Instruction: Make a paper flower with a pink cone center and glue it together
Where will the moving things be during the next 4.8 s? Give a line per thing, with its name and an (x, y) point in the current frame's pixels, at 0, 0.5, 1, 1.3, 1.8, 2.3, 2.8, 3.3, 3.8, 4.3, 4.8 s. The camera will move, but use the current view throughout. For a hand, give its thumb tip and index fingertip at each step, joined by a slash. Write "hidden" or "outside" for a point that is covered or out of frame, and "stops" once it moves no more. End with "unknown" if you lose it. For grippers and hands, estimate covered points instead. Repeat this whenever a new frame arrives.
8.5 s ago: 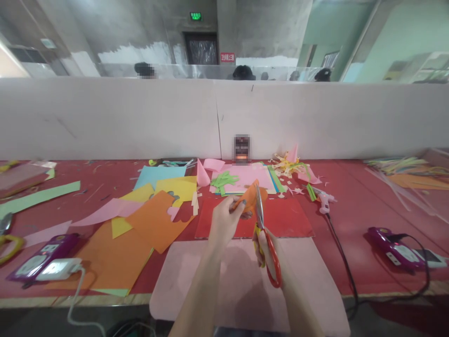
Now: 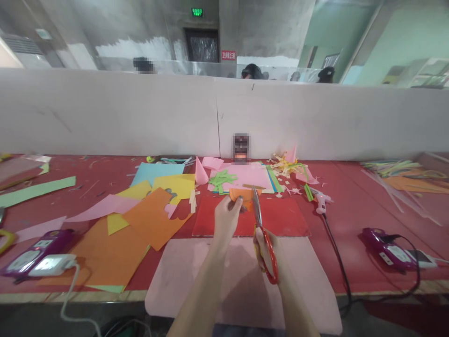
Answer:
scissors with red and yellow handles: (262, 235) (269, 228) (274, 222) (279, 207) (290, 213) stops
orange scalloped paper flower: (247, 202) (248, 220) stops
round orange paper cutout: (239, 195) (241, 194) (237, 196) (233, 197) (240, 203) (245, 203) (246, 201) (246, 205) (243, 206) (245, 205) (250, 206)
left hand: (241, 198)/(242, 203) (241, 196)/(241, 201) (238, 200)/(239, 203) (236, 199)/(238, 204) (243, 204)/(243, 210) (242, 205)/(238, 211) (243, 205)/(239, 211) (241, 203)/(241, 206) (239, 203)/(237, 209) (236, 201)/(237, 202) (242, 208)/(244, 205)

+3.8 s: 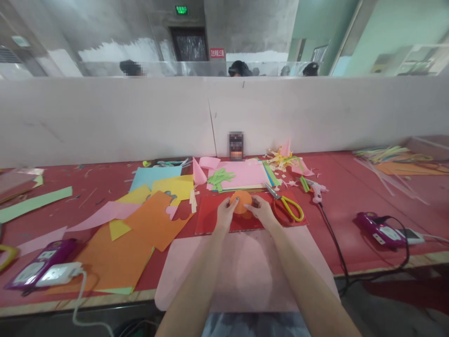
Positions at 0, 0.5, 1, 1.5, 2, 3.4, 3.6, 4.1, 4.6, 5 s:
orange scalloped paper flower: (247, 215) (247, 215) (247, 215) (247, 215) (247, 213) (250, 209) (249, 207) (248, 207) (248, 204) (239, 188)
round orange paper cutout: (241, 201) (243, 199) (247, 200) (136, 192) stops
right hand: (245, 204)/(246, 198) (252, 200)/(253, 198) (257, 201)/(258, 198) (258, 199)/(259, 197) (268, 195)/(267, 193) (265, 200)/(261, 196) (262, 200)/(260, 196) (261, 196)/(260, 200) (260, 200)/(258, 202) (271, 194)/(267, 192)

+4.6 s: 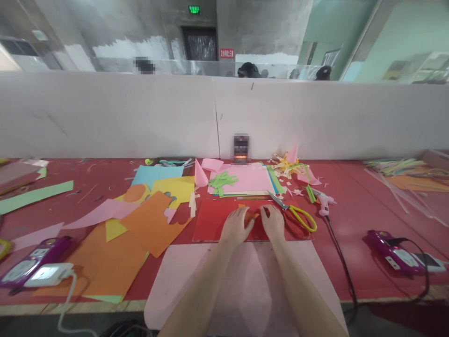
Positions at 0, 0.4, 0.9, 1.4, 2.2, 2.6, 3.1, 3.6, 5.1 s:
orange scalloped paper flower: (251, 214) (243, 196) (237, 205) (244, 214) (242, 223) (241, 226) (242, 224) (244, 220) (244, 207)
left hand: (251, 221)/(250, 209) (242, 209)/(246, 211) (245, 209)/(246, 205) (239, 206)/(239, 202) (233, 204)/(233, 202) (230, 202)/(233, 204) (232, 203)/(234, 204) (231, 203)/(233, 203) (236, 206)/(236, 205)
right hand: (263, 208)/(261, 209) (276, 203)/(271, 200) (252, 211)/(251, 216) (258, 208)/(257, 213) (253, 211)/(252, 213) (251, 213)/(249, 214) (254, 210)/(251, 211) (256, 208)/(253, 210) (262, 205)/(259, 207)

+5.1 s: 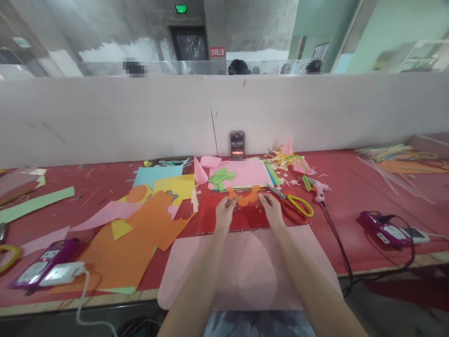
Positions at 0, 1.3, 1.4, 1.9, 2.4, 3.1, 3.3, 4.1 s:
orange scalloped paper flower: (243, 198) (253, 201) (253, 199) (256, 202) (242, 200) (250, 204) (252, 201) (250, 206)
left hand: (237, 198)/(236, 198) (247, 203)/(248, 210) (245, 203)/(246, 211) (248, 205)/(248, 212) (234, 198)/(239, 200) (236, 196)/(243, 200) (238, 196)/(242, 196) (238, 199)/(239, 199)

